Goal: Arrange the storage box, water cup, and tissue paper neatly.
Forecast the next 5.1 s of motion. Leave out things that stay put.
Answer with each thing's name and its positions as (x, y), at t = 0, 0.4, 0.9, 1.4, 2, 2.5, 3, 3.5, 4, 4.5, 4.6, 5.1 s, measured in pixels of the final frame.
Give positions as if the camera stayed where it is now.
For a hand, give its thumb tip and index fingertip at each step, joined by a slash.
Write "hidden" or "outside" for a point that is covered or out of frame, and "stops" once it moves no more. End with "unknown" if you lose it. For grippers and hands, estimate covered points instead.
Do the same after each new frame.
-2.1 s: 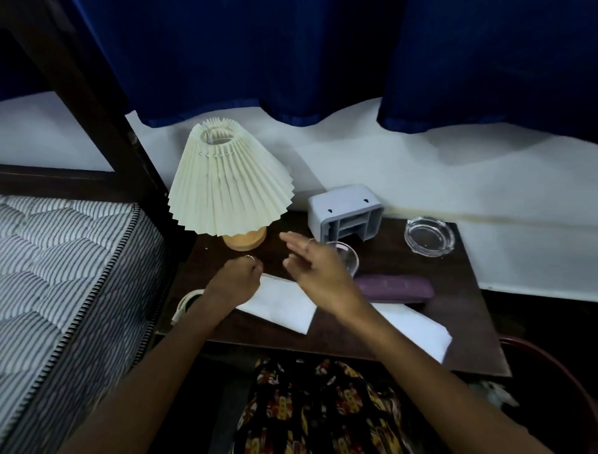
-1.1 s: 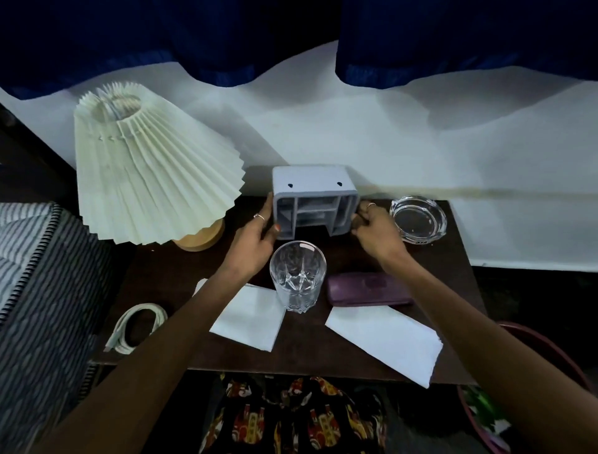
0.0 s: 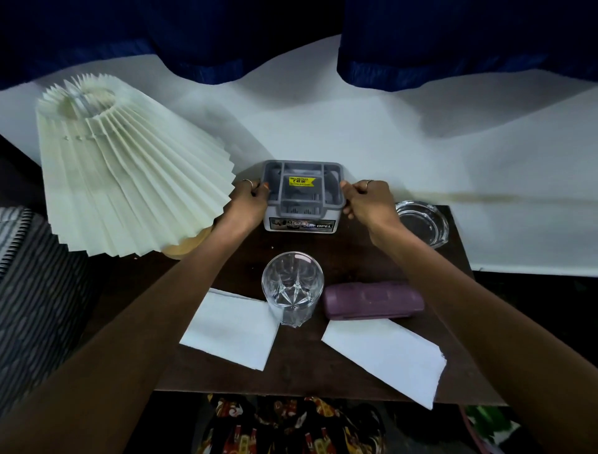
clear drinking glass: (292, 288) (292, 288) (292, 288) (292, 298) (343, 256) (449, 193) (436, 204) stops
white tissue paper: (388, 356) (388, 356) (388, 356) (388, 356) (388, 356) (388, 356) (388, 356) (388, 356) (392, 377) (413, 431) (416, 443) outside
left hand: (270, 180)/(271, 188) (263, 185)/(254, 187) (249, 270)/(264, 271) (260, 316)/(270, 282) (276, 331)/(281, 296) (285, 336)/(287, 305) (290, 339)/(291, 308) (306, 357)/(324, 327) (323, 378)/(345, 353) (318, 358)/(317, 344) (331, 368)/(336, 367) (326, 453)/(340, 419)
right hand: (343, 181)/(341, 200) (357, 188)/(353, 201) (374, 318)/(370, 277) (285, 327)/(303, 260) (323, 272)/(362, 221) (426, 195)/(466, 169) (413, 206)/(453, 182) (451, 304)/(464, 288) (410, 383)/(431, 369) (435, 419)/(433, 399) (447, 438)/(441, 409) outside

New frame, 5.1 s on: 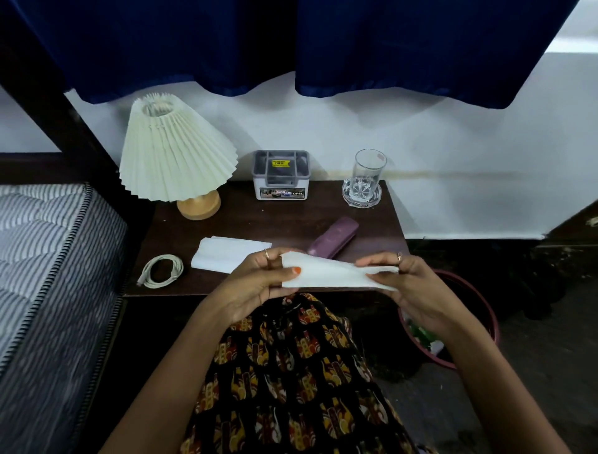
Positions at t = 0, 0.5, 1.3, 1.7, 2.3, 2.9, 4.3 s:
white tissue paper: (338, 273) (332, 256) (320, 144) (306, 145) (302, 153) stops
white tissue paper: (227, 255) (227, 255) (227, 255) (227, 255) (227, 255) (230, 258) (281, 244)
left hand: (298, 274)/(305, 256) (298, 258)/(303, 257) (274, 245)/(274, 235) (276, 246)/(277, 236) (258, 247)/(258, 237) (219, 265)/(215, 256) (260, 253)/(258, 245)
right hand: (368, 277)/(357, 269) (363, 257)/(353, 234) (320, 148)/(328, 151) (308, 146)/(313, 143) (298, 181)/(315, 174) (245, 264)/(258, 236) (299, 245)/(294, 236)

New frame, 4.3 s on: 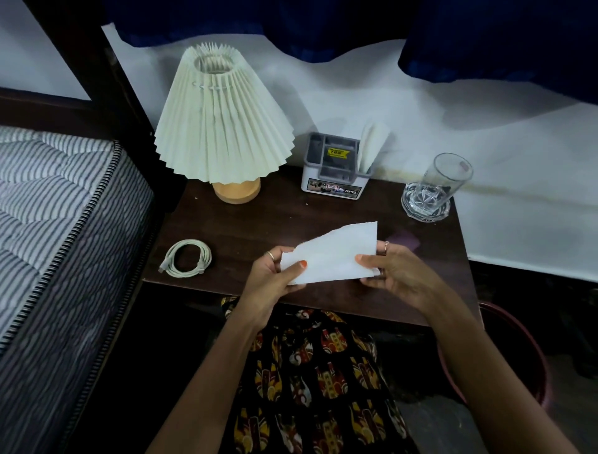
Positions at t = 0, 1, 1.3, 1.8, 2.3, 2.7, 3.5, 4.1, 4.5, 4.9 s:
white tissue paper: (332, 255) (326, 234) (342, 129) (333, 131) (320, 134) stops
coiled white cable: (187, 258) (187, 258) (187, 258) (187, 258) (187, 258) (187, 258) (192, 256) (276, 210) stops
left hand: (305, 262)/(305, 252) (291, 256)/(292, 248) (281, 253)/(282, 249) (279, 251)/(281, 246) (275, 251)/(277, 244) (225, 252)/(224, 242) (167, 267)/(160, 260) (197, 254)/(191, 245) (238, 247)/(233, 238) (304, 257)/(306, 243)
right hand: (353, 260)/(349, 249) (329, 233)/(331, 232) (350, 132)/(348, 138) (330, 134)/(347, 121) (325, 167)/(331, 160) (250, 267)/(239, 252) (211, 267)/(206, 258) (283, 229)/(285, 220) (302, 242)/(300, 209) (411, 274)/(399, 228)

